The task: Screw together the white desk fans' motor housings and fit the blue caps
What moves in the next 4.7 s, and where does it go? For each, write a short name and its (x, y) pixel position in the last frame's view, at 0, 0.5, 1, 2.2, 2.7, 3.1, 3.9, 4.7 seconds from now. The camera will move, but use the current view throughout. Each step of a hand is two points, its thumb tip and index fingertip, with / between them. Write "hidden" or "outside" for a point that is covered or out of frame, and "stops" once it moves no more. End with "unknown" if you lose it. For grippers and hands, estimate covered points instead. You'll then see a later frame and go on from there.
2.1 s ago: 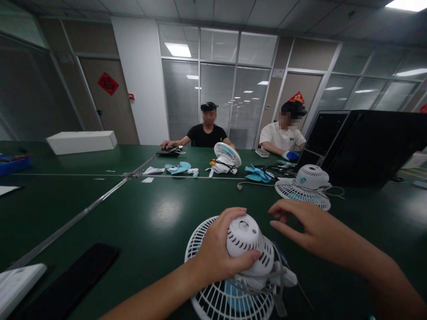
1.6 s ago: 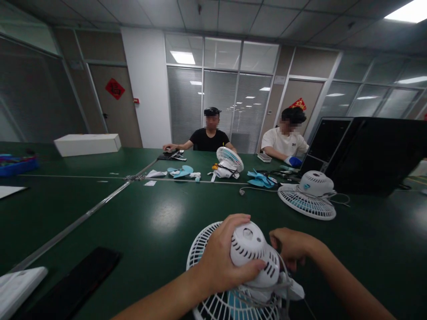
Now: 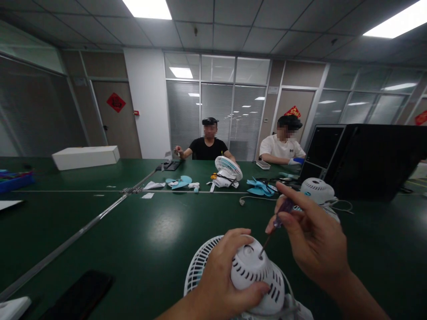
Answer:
white desk fan with blue blades: (243, 286) (244, 286) (246, 291) (251, 314) stops
screwdriver with translucent purple handle: (274, 229) (274, 226) (280, 242) (292, 254) (289, 256) (289, 256) (287, 256) (285, 254)
left hand: (263, 287)/(256, 243) (261, 287)/(255, 243) (263, 286)/(256, 244) (261, 287)/(261, 263) (261, 288)/(260, 262) (261, 287)/(260, 264) stops
right hand: (279, 213)/(272, 185) (271, 211)/(259, 187) (279, 222)/(258, 207) (274, 221)/(262, 204) (273, 216)/(260, 199) (274, 216)/(259, 199) (273, 219)/(258, 198) (280, 216)/(261, 198)

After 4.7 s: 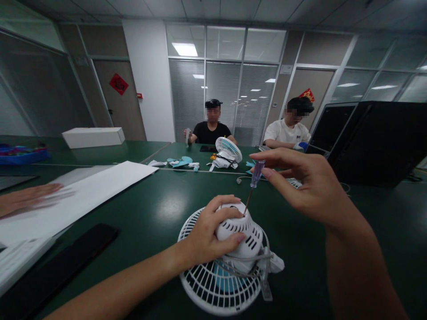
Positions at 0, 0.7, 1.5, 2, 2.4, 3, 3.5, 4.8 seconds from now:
screwdriver with translucent purple handle: (252, 188) (253, 188) (253, 188) (253, 189) (255, 190) (254, 191) (258, 191) (291, 256)
right hand: (261, 172)/(246, 157) (262, 167)/(249, 158) (256, 168)/(248, 160) (257, 169)/(249, 163) (257, 171)/(256, 166) (257, 173)/(257, 170) (252, 179)/(270, 168) (274, 234)/(275, 237)

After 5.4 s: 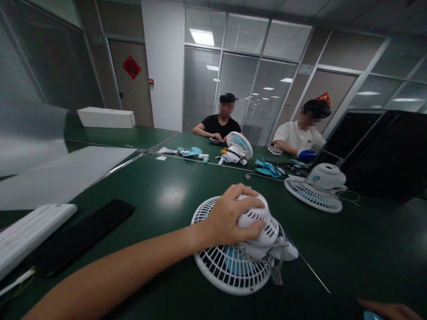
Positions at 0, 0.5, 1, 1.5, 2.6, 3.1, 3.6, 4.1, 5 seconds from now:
round blue cap: hidden (326, 226) (254, 199) (256, 195) (256, 202) (253, 199) (254, 203) (255, 199) (253, 198)
left hand: (263, 226)/(264, 211) (262, 226)/(263, 188) (263, 228)/(256, 182) (260, 224)/(257, 185) (263, 231)/(258, 191) (260, 226)/(252, 192) (265, 228)/(256, 197) (255, 202)/(255, 196) (255, 203)/(260, 195)

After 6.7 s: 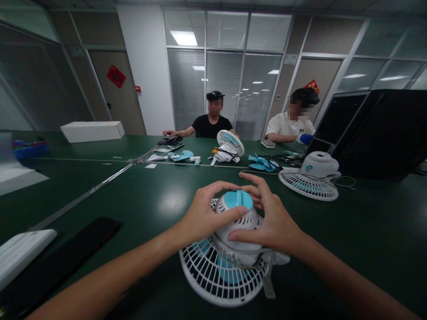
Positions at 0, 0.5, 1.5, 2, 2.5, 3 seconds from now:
left hand: (245, 211)/(242, 191) (233, 200)/(250, 198) (245, 203)/(250, 190) (238, 203)/(248, 194) (229, 195)/(248, 198) (229, 194)/(248, 197)
right hand: (229, 240)/(238, 176) (230, 239)/(239, 174) (229, 244)/(237, 176) (229, 237)/(242, 168) stops

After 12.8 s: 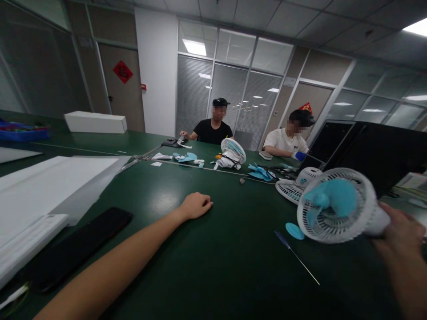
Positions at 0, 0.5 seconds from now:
right hand: (376, 200)/(398, 194) (370, 220)/(348, 201)

